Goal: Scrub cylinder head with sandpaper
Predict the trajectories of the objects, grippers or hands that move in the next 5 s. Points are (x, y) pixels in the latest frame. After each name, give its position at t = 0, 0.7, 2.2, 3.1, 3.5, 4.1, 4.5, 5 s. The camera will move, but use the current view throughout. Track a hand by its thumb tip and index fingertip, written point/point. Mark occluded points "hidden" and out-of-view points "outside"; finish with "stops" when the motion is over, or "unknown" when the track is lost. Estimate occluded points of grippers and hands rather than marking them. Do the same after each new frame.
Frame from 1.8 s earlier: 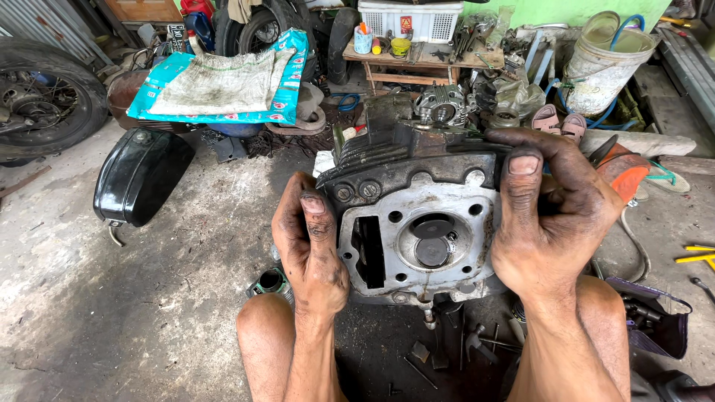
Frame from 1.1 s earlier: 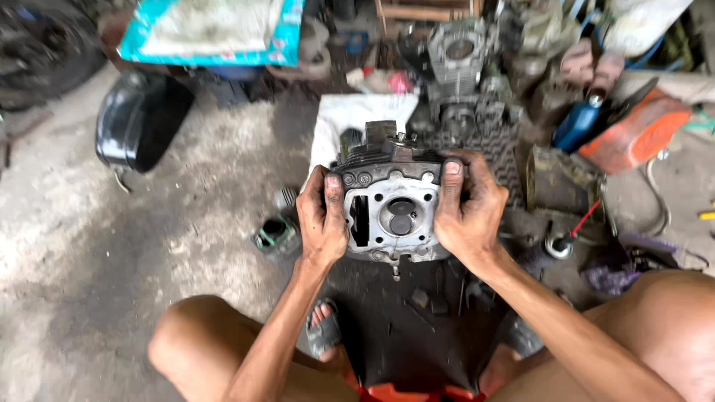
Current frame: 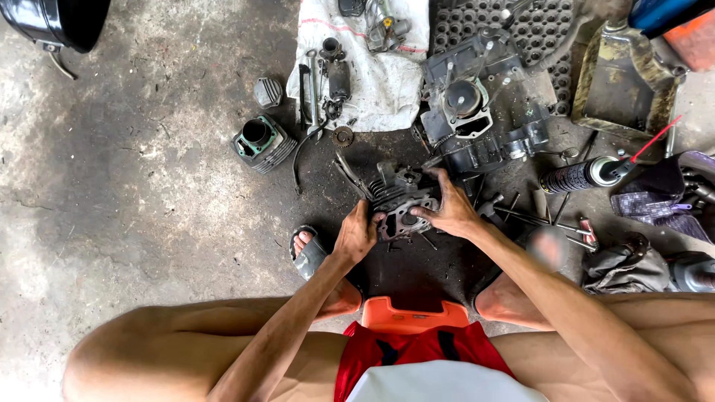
finned metal cylinder head: (400, 207) (396, 206) (388, 197) stops
left hand: (380, 215)/(371, 213) (383, 187)/(372, 194) (397, 190)/(386, 190) stops
right hand: (409, 214)/(423, 173) (407, 176)/(416, 172) (413, 205)/(410, 204) (418, 205)/(415, 203) (414, 208)/(412, 204) (415, 205)/(411, 203) (415, 205)/(411, 205) (413, 210)/(411, 207)

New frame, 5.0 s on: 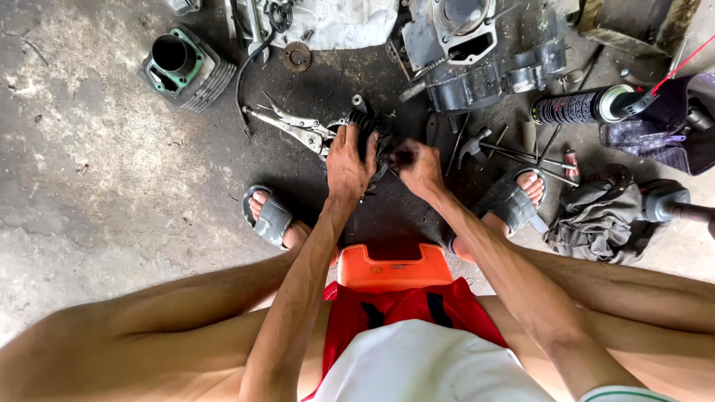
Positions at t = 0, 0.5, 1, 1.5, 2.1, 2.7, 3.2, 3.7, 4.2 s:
finned metal cylinder head: (364, 144) (371, 143) (378, 144) (381, 144) (376, 145) (376, 145) (376, 145) (377, 144) (364, 146)
small dark piece of sandpaper: (398, 159) (400, 155) (401, 152) (399, 152) (399, 158) (401, 154) (400, 150) (406, 135) hidden
left hand: (374, 133)/(362, 129) (374, 132)/(362, 130) (375, 131)/(363, 131) (374, 131)/(364, 131) (376, 131)/(364, 132) (375, 132)/(363, 131) (377, 132)/(363, 132) (376, 132)/(364, 133) (292, 100)/(259, 103)
right hand: (393, 154)/(391, 150) (389, 154)/(392, 149) (392, 154)/(395, 152) (391, 156)/(395, 155) (396, 150)/(397, 151) (393, 156)/(395, 152) (393, 151)/(392, 148) (409, 142)/(413, 138) (351, 195)/(383, 120)

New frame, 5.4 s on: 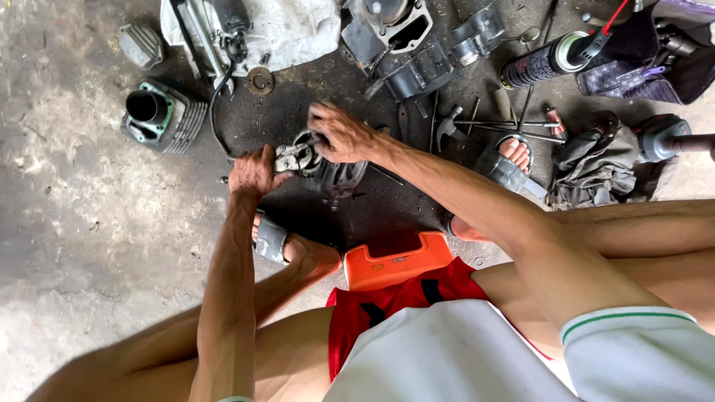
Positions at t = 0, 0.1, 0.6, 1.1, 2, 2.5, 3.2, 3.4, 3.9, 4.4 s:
finned metal cylinder head: (333, 164) (325, 173) (324, 175) (322, 174) (324, 166) (329, 159) (330, 153) (330, 153) (322, 155) (322, 159)
silver locking pliers: (284, 161) (281, 162) (279, 173) (268, 168) (283, 182) (333, 181) (339, 168) (356, 141) (337, 130) (334, 122)
left hand: (295, 176)/(270, 158) (291, 173)/(268, 158) (288, 177)/(266, 169) (242, 190)/(240, 178) (264, 218)/(263, 209) (356, 194)/(322, 189) (363, 175)/(359, 186) (379, 132)/(374, 156) (369, 100)/(370, 124) (361, 68)/(367, 78)
right hand: (320, 143)/(321, 141) (320, 149)/(322, 148) (316, 147)/(320, 149) (312, 148)/(313, 148) (319, 126)/(315, 132) (340, 110)/(320, 116) (344, 125)/(329, 121) (352, 130)/(330, 120) (341, 134)/(328, 127) (337, 138)/(330, 134)

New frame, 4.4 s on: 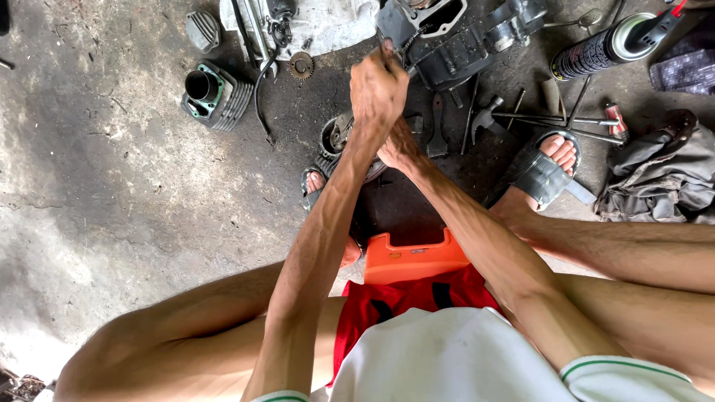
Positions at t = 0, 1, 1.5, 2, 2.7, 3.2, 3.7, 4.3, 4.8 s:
finned metal cylinder head: (349, 147) (355, 147) (359, 158) (354, 152) (344, 126) (344, 125) (344, 122) (348, 123) (350, 124)
silver locking pliers: (357, 112) (353, 107) (370, 101) (282, 81) stops
small dark piece of sandpaper: (414, 123) (414, 123) (414, 123) (414, 123) (414, 123) (410, 123) (388, 146) (391, 134) (415, 120)
left hand: (388, 59)/(395, 69) (391, 28)/(391, 45) (366, 49)/(368, 55) (361, 164)/(317, 127) (351, 129)/(299, 146) (315, 126)/(281, 116) (331, 117)/(300, 99) (333, 117)/(309, 100) (349, 132)/(327, 131)
right hand: (365, 127)/(359, 124) (373, 127)/(368, 114) (390, 116)/(380, 111) (379, 121)/(392, 117) (372, 87)/(373, 85) (411, 129)/(415, 114) (383, 139)/(396, 133) (384, 133)/(387, 128) (377, 112)/(386, 116)

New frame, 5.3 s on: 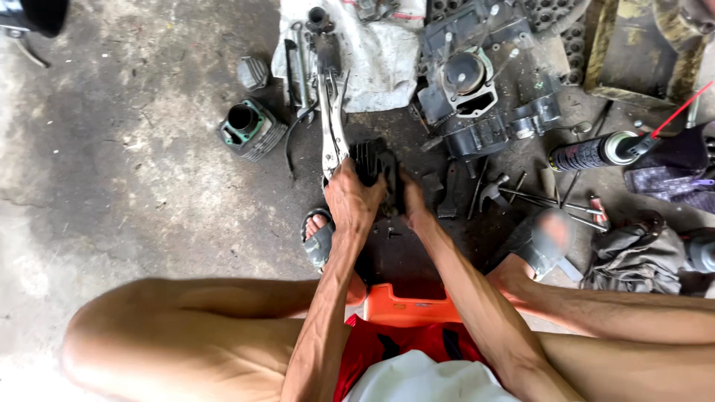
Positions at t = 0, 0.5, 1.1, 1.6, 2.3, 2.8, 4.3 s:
finned metal cylinder head: (371, 179) (439, 71) hidden hidden (626, 116) hidden (559, 117)
left hand: (380, 177)/(359, 173) (362, 71)/(299, 98) unknown
right hand: (387, 161)/(386, 163) outside unknown

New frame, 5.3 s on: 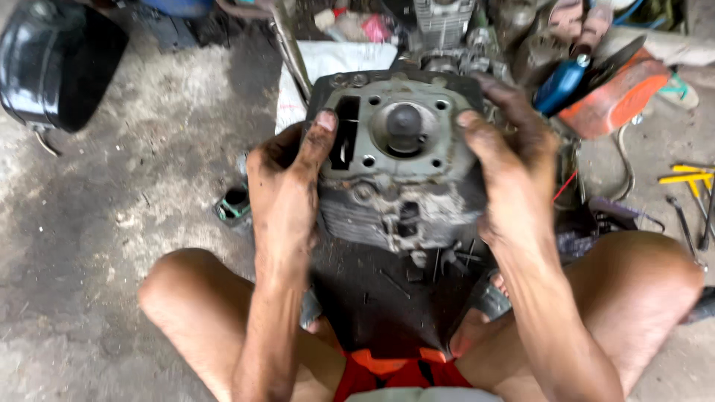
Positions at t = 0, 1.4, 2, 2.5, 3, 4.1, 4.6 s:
finned metal cylinder head: (397, 159) (351, 234) (352, 230) (352, 228) (353, 229) (344, 230) (345, 231)
small dark piece of sandpaper: hidden (399, 255) (371, 259) (374, 252) (370, 252) (366, 258) (367, 260)
left hand: (332, 113)/(344, 116) (352, 234)/(334, 235) (351, 213)/(342, 215) stops
right hand: (462, 121)/(470, 85) (398, 260)/(402, 244) (368, 252)/(372, 247) (363, 250)/(370, 247) (367, 261)/(366, 245) (363, 257)/(364, 253) (363, 262)/(365, 257)

